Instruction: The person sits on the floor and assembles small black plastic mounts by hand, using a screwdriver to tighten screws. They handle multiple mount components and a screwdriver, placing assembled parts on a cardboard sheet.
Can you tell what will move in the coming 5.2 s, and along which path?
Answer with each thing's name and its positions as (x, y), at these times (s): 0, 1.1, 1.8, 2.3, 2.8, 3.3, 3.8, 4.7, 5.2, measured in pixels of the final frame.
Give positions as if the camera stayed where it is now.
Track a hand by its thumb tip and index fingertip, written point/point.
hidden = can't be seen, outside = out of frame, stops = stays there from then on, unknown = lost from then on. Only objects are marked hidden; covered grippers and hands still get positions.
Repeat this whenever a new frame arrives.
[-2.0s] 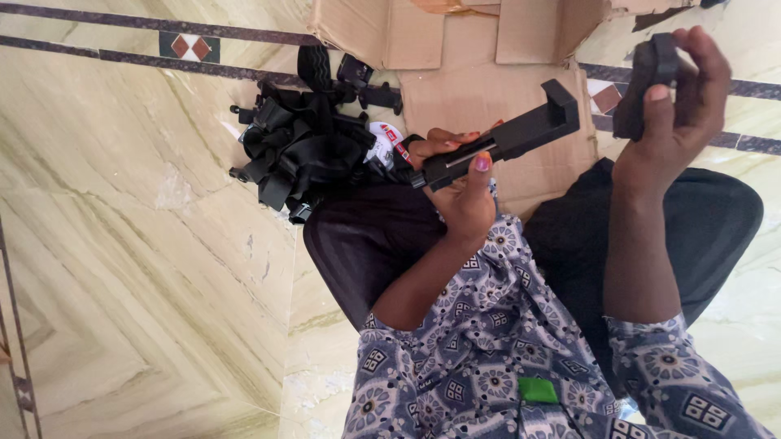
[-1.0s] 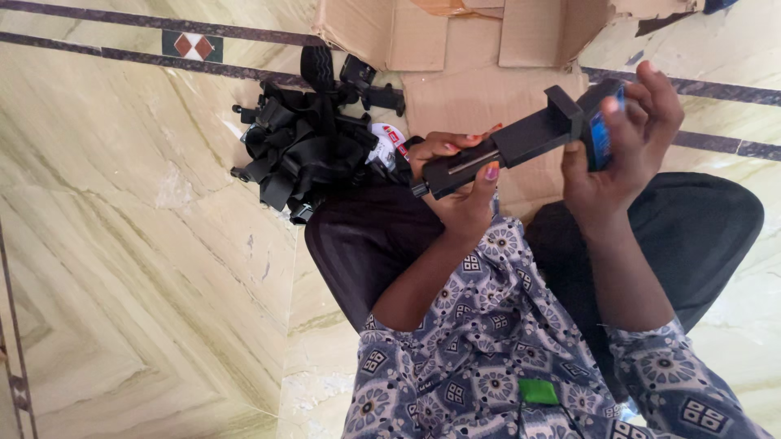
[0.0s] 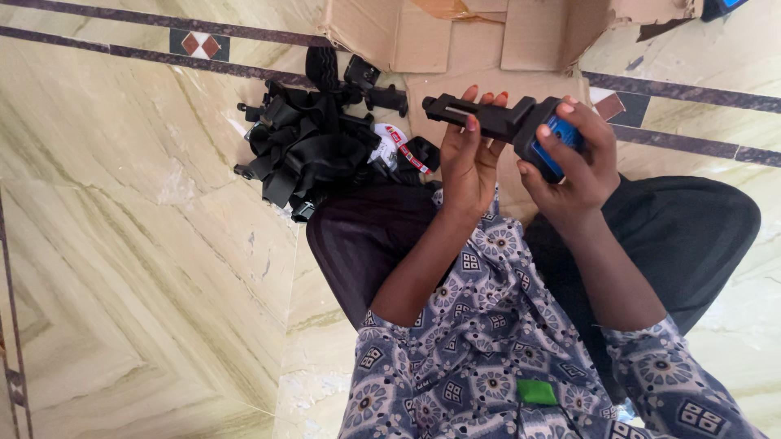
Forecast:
black slotted phone clamp: (480, 117) (498, 127) (498, 125) (496, 125) (515, 121) (564, 146) stops
black sponge with blue label: (549, 139) (568, 127) (626, 93) (626, 93) (592, 78) (563, 89) (563, 84) (556, 92) (555, 98)
black phone holder with pronged mount: (386, 99) (386, 99) (386, 99) (386, 99) (386, 99) (386, 99) (386, 99) (379, 87) (436, 149)
left hand: (470, 122)/(475, 92) (492, 131)/(495, 110) (470, 125)/(497, 105) (470, 128)/(503, 101) (526, 134)/(513, 118) (456, 124)/(454, 110) (443, 124)/(434, 98) (379, 81)/(373, 66) (471, 152)/(426, 90)
right hand: (514, 160)/(541, 136) (541, 138)/(567, 107) (660, 81)/(652, 51) (666, 81)/(648, 53) (587, 78)/(610, 38) (564, 106)/(566, 78) (560, 100)/(564, 84) (555, 109)/(558, 84) (549, 115)/(556, 89)

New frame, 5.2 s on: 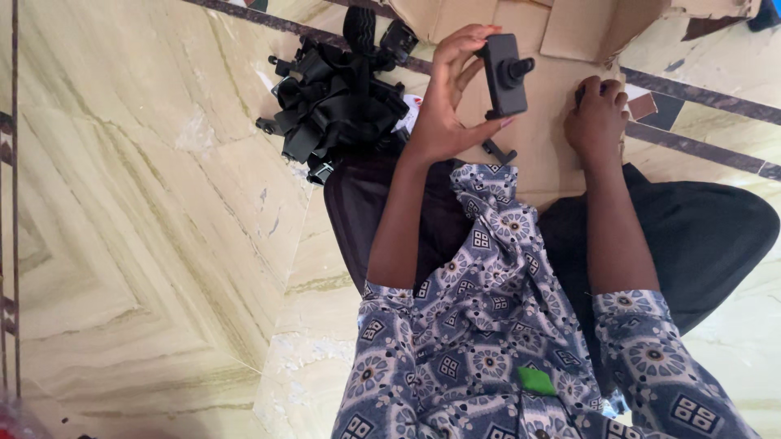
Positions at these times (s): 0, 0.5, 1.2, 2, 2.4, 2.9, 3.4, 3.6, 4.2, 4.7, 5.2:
black sponge with blue label: (586, 95) (581, 96) (580, 95) (601, 78) (555, 119) (624, 115) (708, 100) (701, 99) (614, 96) (623, 85) (619, 85)
black phone holder with pronged mount: (505, 76) (505, 64) (458, 34) (486, 70) (520, 86) (543, 93) (565, 98) (577, 110) (579, 123) (580, 112) (577, 113)
left hand: (511, 120)/(481, 44) (506, 132)/(465, 57) (462, 78)/(450, 3) (448, 124)/(494, 34) (494, 154)/(527, 52) (533, 170)/(549, 60) (565, 162)/(553, 55) (569, 161)/(569, 73) (572, 174)/(569, 51) (573, 172)/(558, 38) (570, 171)/(552, 39)
right hand: (577, 112)/(588, 87) (576, 110)/(587, 86) (574, 110)/(582, 86) (591, 89)/(607, 55) (530, 130)/(511, 117) (631, 131)/(651, 65) (694, 131)/(760, 75) (675, 141)/(736, 72) (591, 132)/(589, 113) (610, 120)/(604, 94) (608, 118)/(601, 89)

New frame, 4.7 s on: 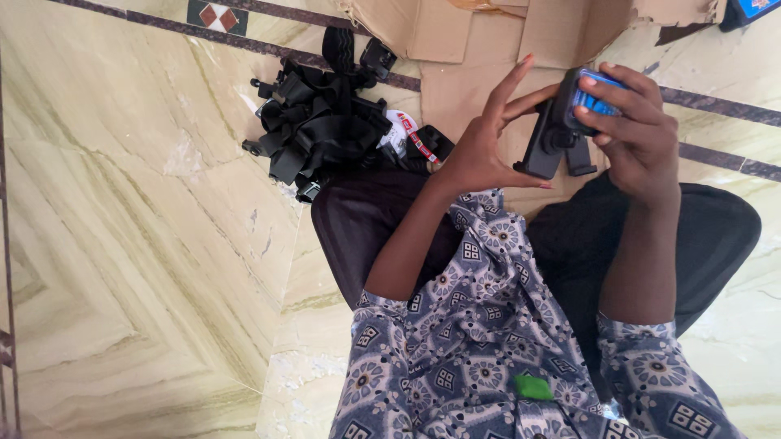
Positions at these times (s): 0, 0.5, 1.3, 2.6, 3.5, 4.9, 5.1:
black sponge with blue label: (593, 102) (590, 103) (606, 87) (585, 144) (574, 134) (650, 107) (648, 106)
black phone holder with pronged mount: (547, 140) (545, 138) (531, 125) (507, 119) (507, 124) (528, 148) (547, 157)
left hand: (552, 187)/(527, 58) (549, 187)/(521, 59) (541, 174)/(495, 76) (535, 132)/(490, 116) (532, 139)/(474, 130) (549, 201)/(510, 85) (571, 208)/(547, 113)
right hand: (583, 138)/(576, 112) (581, 136)/(573, 106) (604, 112)/(597, 84) (574, 186)/(596, 140) (545, 157)/(562, 130) (667, 134)/(675, 79) (666, 132)/(670, 77)

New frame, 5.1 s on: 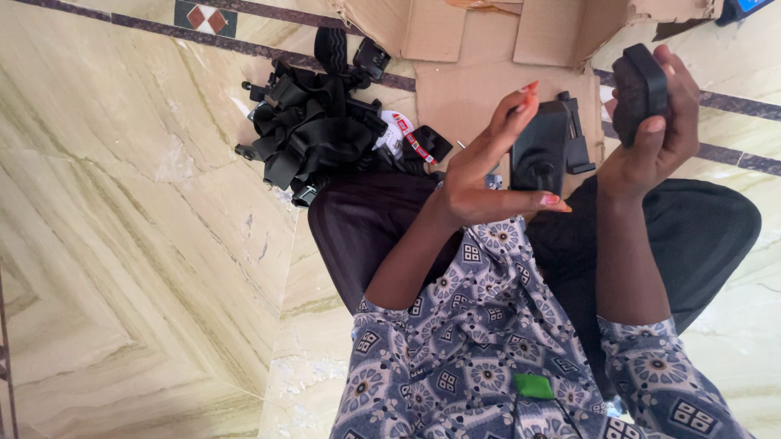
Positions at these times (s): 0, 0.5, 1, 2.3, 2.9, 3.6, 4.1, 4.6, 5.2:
black sponge with blue label: (638, 96) (632, 110) (622, 165) (613, 159) (582, 185) (618, 124) (655, 128) (570, 227) (644, 126)
black phone holder with pronged mount: (538, 151) (547, 157) (540, 152) (550, 165) (532, 146) (550, 164) (540, 180) (532, 182) (519, 167)
left hand: (563, 201)/(536, 106) (561, 207)/(541, 160) (558, 216)/(520, 129) (555, 226)/(531, 101) (550, 195)/(505, 79) (552, 229)/(524, 99) (538, 244)/(508, 115) (527, 246)/(510, 122) (516, 229)/(500, 108)
right hand: (657, 122)/(660, 66) (644, 149)/(657, 91) (615, 213)/(641, 166) (585, 192)/(596, 163) (565, 207)/(565, 183) (587, 150)/(607, 118) (652, 168)/(674, 110) (555, 253)/(572, 223) (625, 149)/(648, 107)

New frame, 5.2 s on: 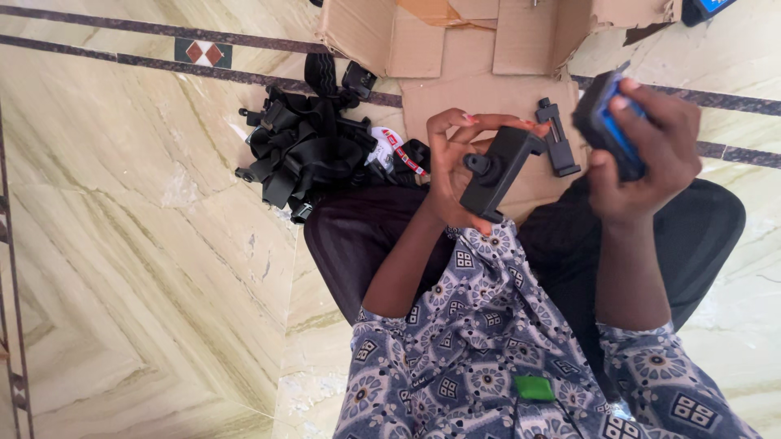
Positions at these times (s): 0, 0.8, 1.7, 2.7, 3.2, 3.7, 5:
black sponge with blue label: (611, 124) (637, 158) (530, 177) (566, 153) (593, 120) (510, 135) (526, 135)
black phone holder with pronged mount: (495, 171) (483, 133) (471, 136) (443, 122) (457, 79) (485, 92) (500, 94)
left hand: (497, 231)/(473, 115) (527, 158)/(445, 124) (513, 143)/(449, 144) (491, 125)/(408, 89) (458, 99)/(422, 63) (496, 132)/(465, 114) (502, 134)/(479, 107)
right hand: (595, 147)/(615, 107) (631, 196)/(649, 148) (510, 206)/(526, 176) (604, 124)/(563, 125) (641, 94)/(596, 99) (489, 155)/(495, 128) (519, 152)/(528, 123)

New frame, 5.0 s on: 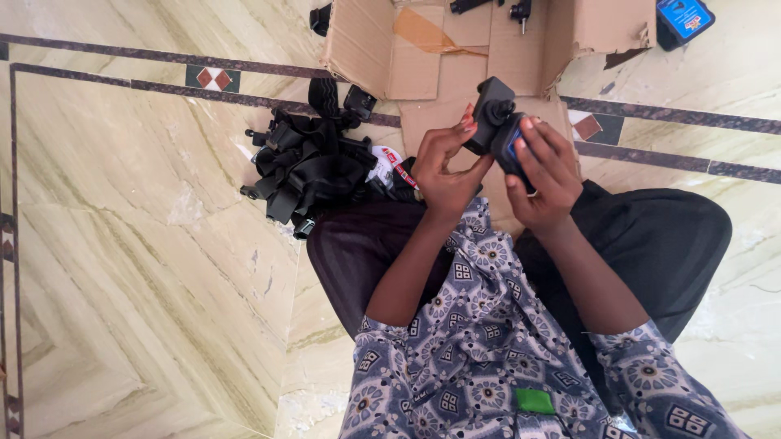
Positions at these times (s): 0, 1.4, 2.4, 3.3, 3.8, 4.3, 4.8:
black sponge with blue label: (516, 151) (513, 165) (520, 143) (510, 139) (591, 105) (526, 169) (528, 154)
black phone holder with pronged mount: (491, 115) (478, 121) (471, 112) (473, 111) (455, 129) (471, 140) (476, 146)
left hand: (494, 151)/(471, 127) (486, 159)/(473, 166) (483, 145)/(468, 113) (495, 154)/(475, 119) (470, 141)/(432, 106) (501, 167)/(484, 147) (523, 177)/(492, 141)
right hand: (510, 167)/(518, 140) (497, 172)/(513, 146) (502, 159)/(502, 154) (491, 160)/(491, 154) (573, 125)/(595, 98) (506, 196)/(522, 179) (506, 183)/(521, 160)

